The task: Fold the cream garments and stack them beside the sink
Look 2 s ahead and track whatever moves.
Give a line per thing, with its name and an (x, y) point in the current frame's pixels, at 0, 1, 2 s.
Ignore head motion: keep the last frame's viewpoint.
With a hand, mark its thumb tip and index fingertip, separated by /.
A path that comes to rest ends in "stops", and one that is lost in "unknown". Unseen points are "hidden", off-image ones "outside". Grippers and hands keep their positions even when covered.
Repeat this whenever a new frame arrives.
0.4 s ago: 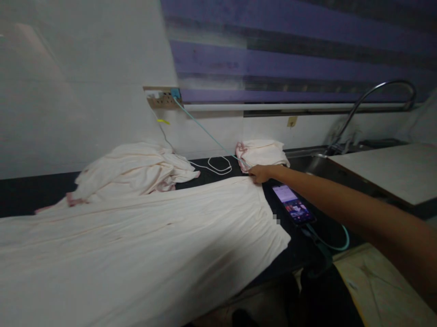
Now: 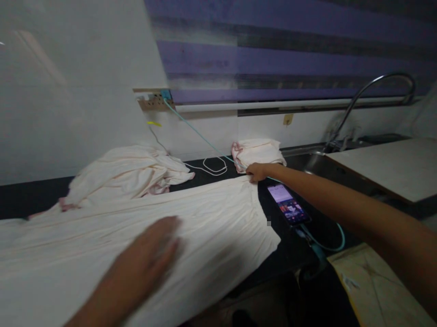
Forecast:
cream pajama pants: (109, 250) (128, 261) (129, 275)
left hand: (184, 246)/(183, 222) (286, 258)/(289, 229) (275, 248)/(275, 243)
right hand: (254, 181)/(250, 179) (264, 180)/(259, 179) (302, 256)/(290, 253)

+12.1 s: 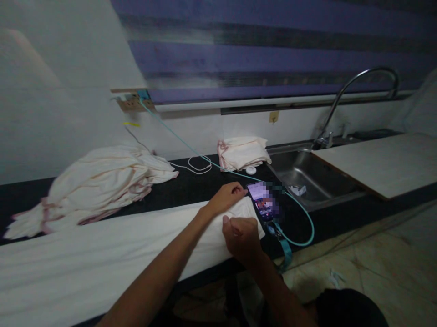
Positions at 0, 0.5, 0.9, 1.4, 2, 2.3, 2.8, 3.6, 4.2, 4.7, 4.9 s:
cream pajama pants: (85, 263) (86, 267) (85, 270) (87, 270) (85, 273) (88, 271) (88, 272) (92, 271) (79, 284) (63, 294) (57, 297)
left hand: (247, 194)/(243, 197) (246, 208)/(242, 200) (241, 204)/(236, 193) (246, 217)/(240, 205) (246, 214)/(240, 204) (242, 212)/(243, 202) (239, 206)/(238, 199) (247, 201)/(247, 193) (269, 180)/(258, 180) (186, 225)/(187, 222) unknown
right hand: (226, 219)/(236, 240) (256, 238)/(262, 243) (247, 230)/(255, 225) (252, 237)/(251, 229) (251, 235)/(250, 232) (255, 233)/(253, 230) (250, 235)/(252, 227) (258, 230)/(259, 222) (265, 223)/(272, 212) (175, 271)/(163, 266) (170, 282)/(161, 267)

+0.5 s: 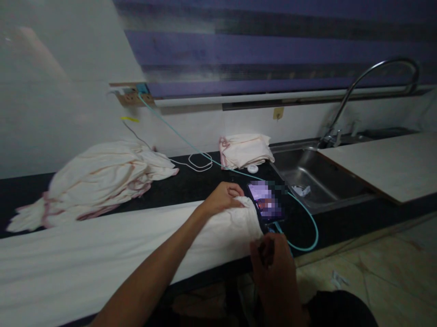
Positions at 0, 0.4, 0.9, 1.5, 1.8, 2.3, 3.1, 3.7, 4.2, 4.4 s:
cream pajama pants: (82, 263) (81, 267) (82, 267) (79, 270) (82, 269) (81, 271) (82, 272) (61, 289) (51, 294) (45, 297)
left hand: (246, 208)/(242, 200) (241, 205)/(236, 193) (246, 218)/(240, 206) (245, 215)/(240, 204) (242, 213)/(243, 202) (239, 206)/(238, 198) (247, 201)/(248, 193) (270, 181)/(260, 180) (182, 226)/(183, 222) unknown
right hand: (255, 242)/(262, 247) (246, 233)/(255, 227) (251, 240)/(250, 232) (251, 238)/(250, 234) (254, 236)/(252, 232) (250, 237)/(252, 229) (258, 233)/(259, 224) (266, 226)/(274, 215) (167, 275)/(153, 270) (162, 286)/(152, 270)

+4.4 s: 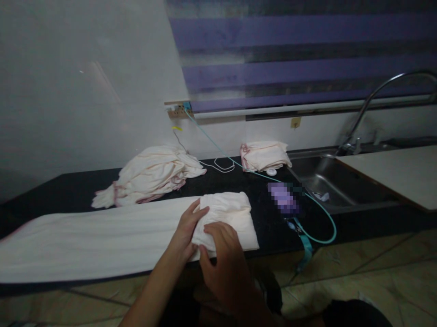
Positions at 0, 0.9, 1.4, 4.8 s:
cream pajama pants: (137, 241) (145, 237) (145, 237) (151, 237)
right hand: (208, 246)/(202, 233) (211, 220)/(212, 205) (239, 220)/(237, 205) (218, 205)/(221, 192)

